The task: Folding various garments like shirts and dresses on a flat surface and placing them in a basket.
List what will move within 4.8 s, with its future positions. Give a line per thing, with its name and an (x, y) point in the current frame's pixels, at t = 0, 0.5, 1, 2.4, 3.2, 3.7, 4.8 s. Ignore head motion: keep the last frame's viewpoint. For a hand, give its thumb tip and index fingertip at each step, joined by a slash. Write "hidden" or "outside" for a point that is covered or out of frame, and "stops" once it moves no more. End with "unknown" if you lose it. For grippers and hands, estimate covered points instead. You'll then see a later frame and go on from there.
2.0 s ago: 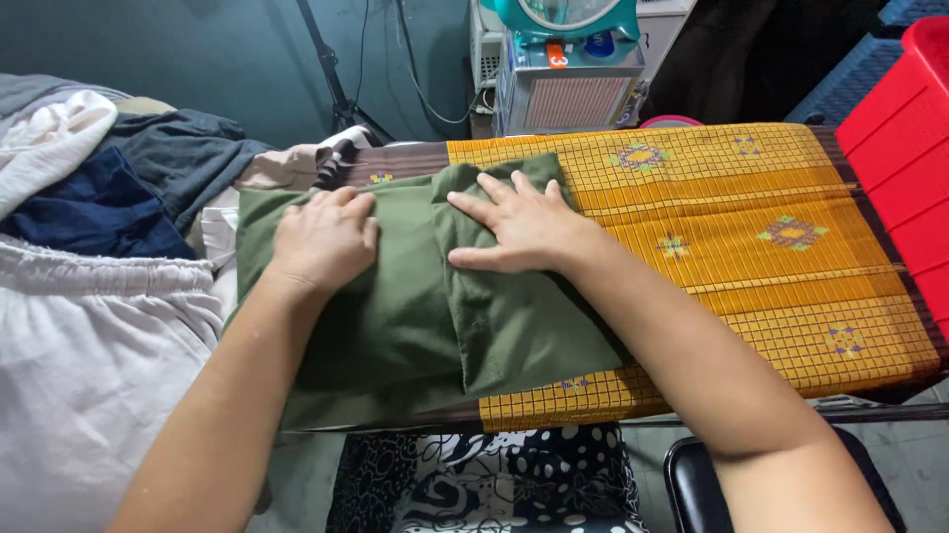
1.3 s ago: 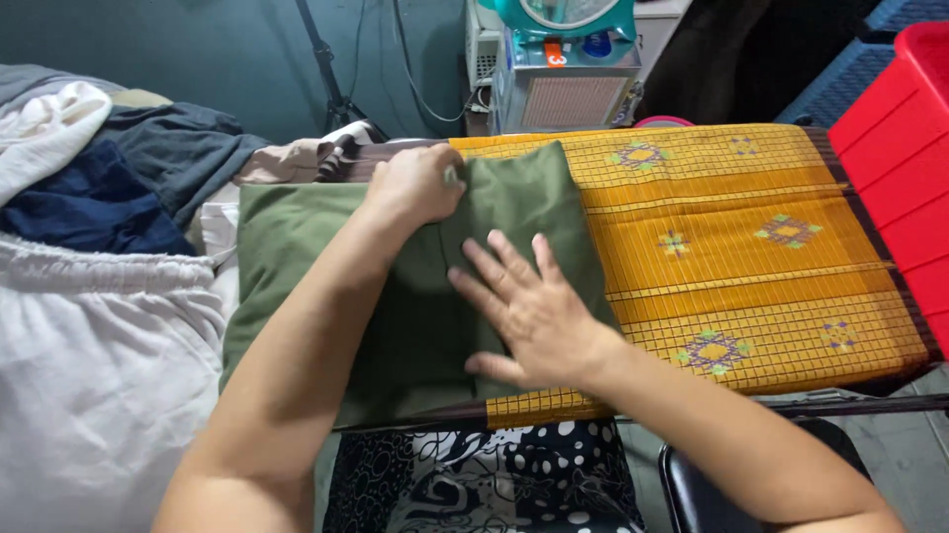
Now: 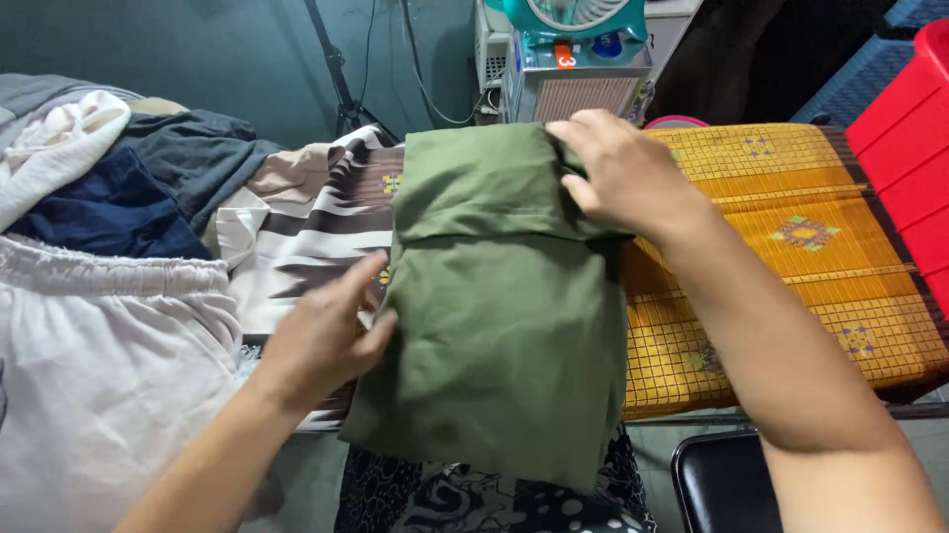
left hand: (393, 323)/(387, 251) (459, 213)/(478, 167) (423, 248)/(456, 221) (467, 192)/(529, 157) (469, 285)/(463, 272) (505, 232)/(516, 184) (433, 300)/(488, 262)
right hand: (567, 181)/(550, 131) (619, 229)/(583, 192) (607, 299)/(581, 271) (539, 198)/(523, 167) (571, 226)/(568, 164) (552, 241)/(556, 184) (619, 297)/(605, 296)

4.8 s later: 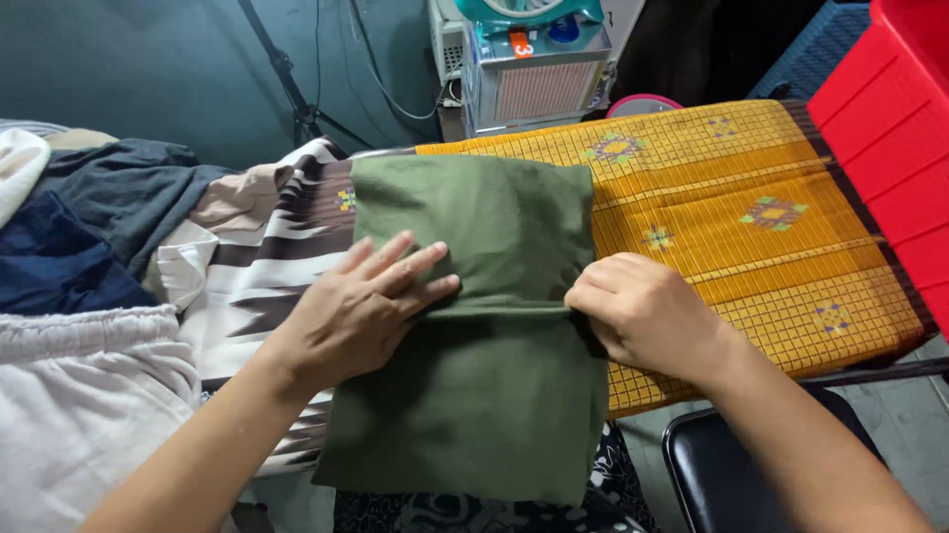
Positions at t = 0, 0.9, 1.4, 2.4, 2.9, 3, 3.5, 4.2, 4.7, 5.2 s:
olive green garment: (470, 326) (471, 328) (456, 291) (482, 314) (472, 297) (473, 294) (467, 291) (428, 255) (417, 247) (445, 253)
left hand: (402, 326)/(454, 282) (404, 256)/(397, 198) (352, 304)/(363, 244) (465, 310)/(474, 241) (418, 300)/(417, 298) (418, 301)/(417, 307) (405, 307)/(409, 311) (377, 283)/(388, 269) (375, 325)/(393, 313) (405, 234)/(396, 212)
right hand: (591, 305)/(577, 306) (552, 265)/(559, 185) (491, 167)/(453, 140) (595, 403)/(554, 389) (613, 382)/(551, 326) (596, 380)/(540, 324) (578, 362)/(524, 304) (431, 365)/(387, 318) (425, 351)/(412, 317) (530, 278)/(524, 233)

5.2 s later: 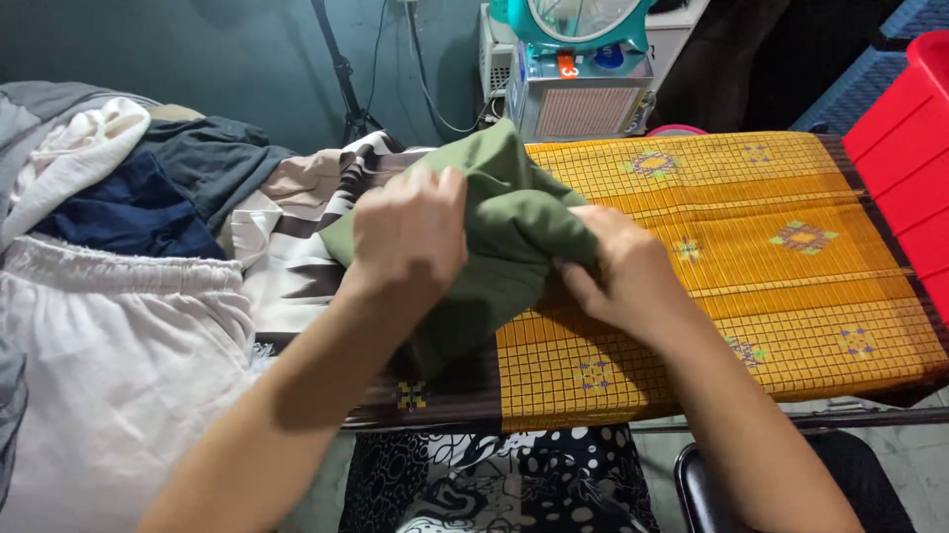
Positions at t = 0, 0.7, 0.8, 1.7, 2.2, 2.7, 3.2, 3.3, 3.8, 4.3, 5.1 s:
olive green garment: (482, 237) (445, 226) (443, 233) (469, 212) (467, 241) (473, 273) (460, 276) (461, 260) (468, 260) (479, 261) (470, 253)
left hand: (447, 218)/(442, 195) (552, 214)/(572, 203) (530, 195)/(545, 181) (516, 265)/(521, 263) (386, 352)/(392, 266) (501, 377)/(518, 351) (544, 342)/(521, 328) (543, 344)/(523, 324) (473, 364)/(496, 329) (429, 332)/(438, 316) (475, 326)/(491, 328)
right hand: (558, 266)/(557, 225) (534, 279)/(530, 255) (542, 287)/(537, 249) (612, 200)/(597, 186) (570, 240)/(573, 251) (615, 280)/(605, 264) (577, 307)/(562, 298) (575, 316)/(556, 308) (600, 291)/(590, 278) (615, 280)/(617, 240) (470, 306)/(478, 309)

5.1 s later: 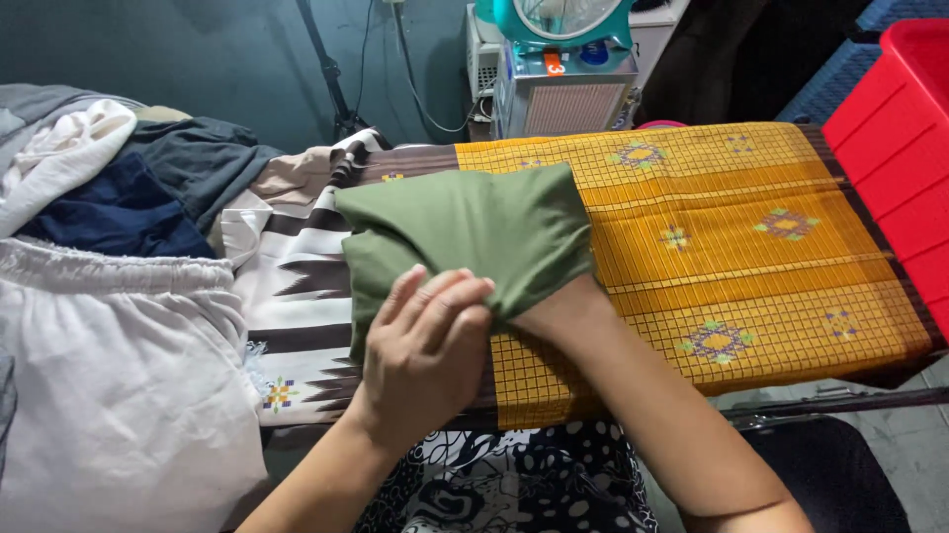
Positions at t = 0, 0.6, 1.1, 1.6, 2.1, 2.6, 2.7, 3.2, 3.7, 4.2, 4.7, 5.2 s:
olive green garment: (467, 244) (460, 246) (463, 251) (469, 247) (463, 251) (475, 251) (475, 253) (473, 253) (507, 274) (508, 266) stops
left hand: (474, 313)/(490, 316) (389, 341)/(400, 329) (368, 339)/(368, 315) (368, 343)/(370, 327) (392, 341)/(385, 311) (364, 340)/(376, 331) (358, 352)/(368, 340) (351, 332)/(356, 308) (371, 184)/(380, 179) (390, 197)/(379, 155) (505, 260)/(489, 198) (456, 256)/(409, 205)
right hand: (468, 298)/(476, 301) (399, 331)/(416, 307) (462, 325)/(487, 289) (486, 305)/(525, 271) (567, 286)/(586, 257) (632, 293)/(628, 286) (633, 318)/(619, 308) (624, 292)/(611, 272) (628, 175)/(617, 185) (599, 178)/(616, 164) (514, 254)/(514, 193) (557, 216)/(594, 177)

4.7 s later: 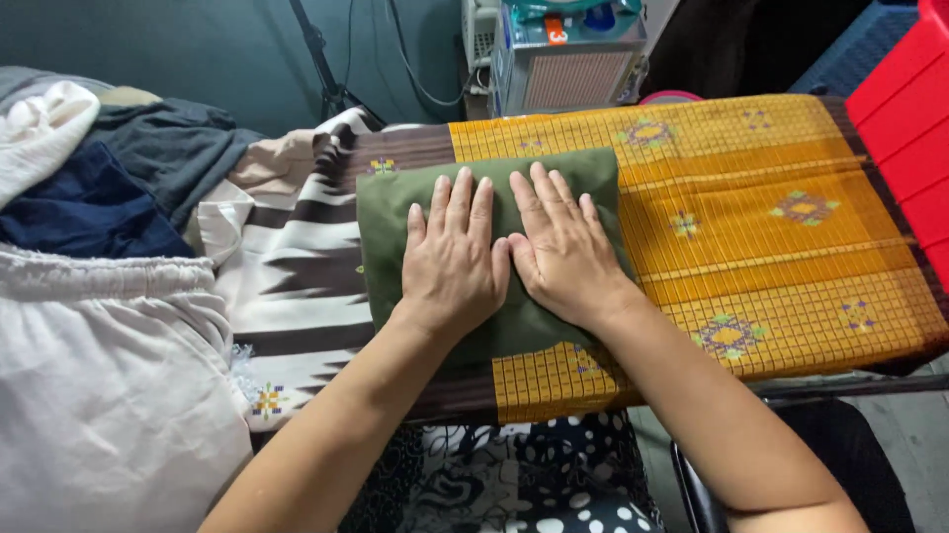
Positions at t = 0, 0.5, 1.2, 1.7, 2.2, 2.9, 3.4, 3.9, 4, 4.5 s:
olive green garment: (497, 259) (503, 256) (493, 258) (495, 258) (652, 208) outside outside outside stops
left hand: (505, 249)/(487, 183) (452, 245)/(402, 191) (505, 349)/(477, 256) (423, 281)/(390, 198) (546, 221)/(540, 134) outside outside outside outside outside
right hand: (515, 242)/(514, 177) (560, 201)/(600, 158) (560, 281)/(581, 215) (576, 215)/(575, 179) (749, 186)/(795, 127) outside outside outside outside (927, 210)/outside

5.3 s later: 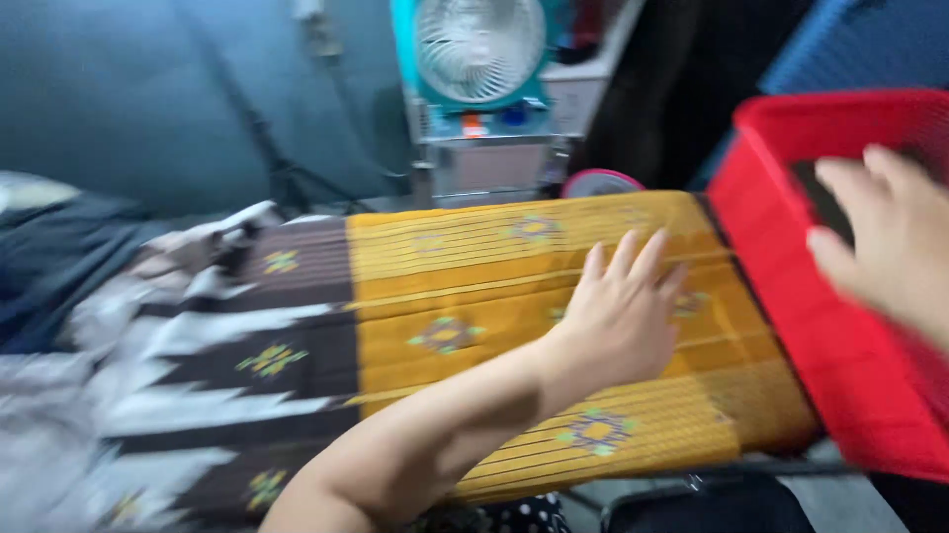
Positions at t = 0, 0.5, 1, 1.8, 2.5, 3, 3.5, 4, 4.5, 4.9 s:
light grey ruffled garment: outside outside outside outside (46, 329) (203, 327) (205, 328) (209, 342) (275, 297) (239, 295)
left hand: (670, 320)/(682, 265) (313, 400)/(283, 343) outside outside (155, 460)/(170, 375) (457, 359)/(453, 292) outside/(329, 449) (196, 525)/(204, 521) (516, 415)/(531, 401) (458, 385)/(454, 344)
right hand: (812, 239)/(823, 174) (388, 360)/(374, 308) (77, 375)/(27, 325) outside (386, 148)/(384, 125) (551, 250)/(554, 214) (476, 307)/(485, 238) (543, 229)/(508, 210) (554, 206)/(545, 161) (490, 378)/(493, 354)

